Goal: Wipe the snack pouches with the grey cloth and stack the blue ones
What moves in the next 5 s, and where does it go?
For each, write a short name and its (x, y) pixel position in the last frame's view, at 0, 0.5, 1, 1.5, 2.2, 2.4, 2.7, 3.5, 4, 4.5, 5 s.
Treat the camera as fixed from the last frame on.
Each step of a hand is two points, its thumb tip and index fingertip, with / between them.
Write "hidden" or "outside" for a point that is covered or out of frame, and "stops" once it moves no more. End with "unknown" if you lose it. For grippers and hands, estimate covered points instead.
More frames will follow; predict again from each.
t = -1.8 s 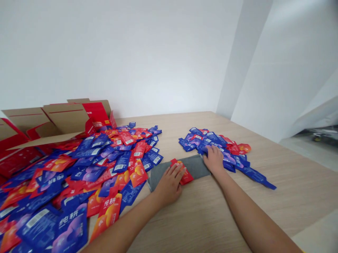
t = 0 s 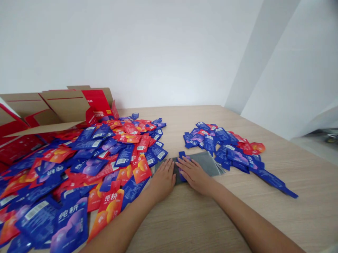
blue snack pouch: (183, 168) (192, 166) (182, 169) (188, 163) (184, 170) (180, 169) (185, 158) (185, 160) (188, 169) stops
left hand: (175, 175)/(175, 163) (175, 175)/(175, 163) (174, 175)/(175, 163) (175, 175)/(174, 164) (174, 174)/(174, 163) (172, 175)/(173, 163) (173, 175)/(172, 160) (173, 174)/(173, 161) (176, 175)/(174, 162) (185, 185)/(184, 165) (187, 177)/(192, 165)
right hand: (182, 171)/(175, 163) (196, 165)/(188, 157) (187, 165)/(179, 158) (187, 168)/(182, 159) (180, 182)/(178, 163) (184, 182)/(175, 166) (190, 163)/(186, 151) (184, 171)/(180, 160) (201, 154)/(200, 148) (202, 153)/(205, 148) (221, 145)/(216, 138)

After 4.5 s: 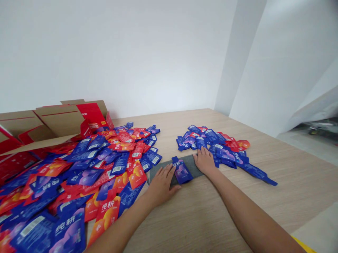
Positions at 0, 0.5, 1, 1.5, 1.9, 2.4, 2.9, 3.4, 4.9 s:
blue snack pouch: (182, 171) (182, 169) (145, 147) hidden hidden hidden hidden hidden hidden
blue snack pouch: hidden (204, 144) (194, 154) (182, 172) (185, 170) (176, 173) (170, 167) (178, 173) (172, 164)
left hand: (179, 186)/(177, 167) (181, 179)/(185, 166) (145, 150)/(149, 144) (168, 177)/(178, 167) (188, 180)/(190, 169) (186, 189)/(179, 167) (165, 172)/(170, 160) (175, 176)/(173, 162) (170, 162)/(171, 157)
right hand: (194, 154)/(197, 149) (209, 145)/(204, 140) (204, 146)/(204, 141) (188, 159)/(184, 152) (187, 155)/(184, 149) (188, 153)/(183, 151) (187, 154)/(183, 152) (182, 165)/(178, 159) (182, 164)/(176, 163)

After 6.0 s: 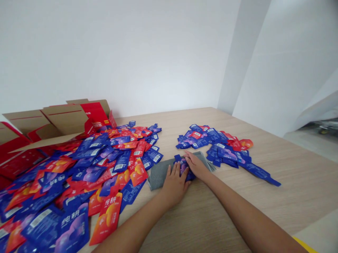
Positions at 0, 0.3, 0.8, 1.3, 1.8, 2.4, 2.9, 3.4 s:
blue snack pouch: (184, 168) (184, 166) (177, 162) (180, 170) (181, 167) (179, 172) (143, 148) hidden
left hand: (190, 182)/(188, 168) (185, 175)/(186, 167) (178, 165)/(180, 163) (185, 174)/(186, 180) (193, 178)/(188, 162) (187, 186)/(191, 171) (142, 164)/(156, 153) (154, 171)/(158, 162)
right hand: (186, 158)/(183, 151) (186, 158)/(183, 152) (181, 161)/(179, 148) (181, 169)/(174, 161) (187, 160)/(182, 152) (194, 155)/(191, 148) (193, 160)/(192, 151) (194, 159)/(193, 155)

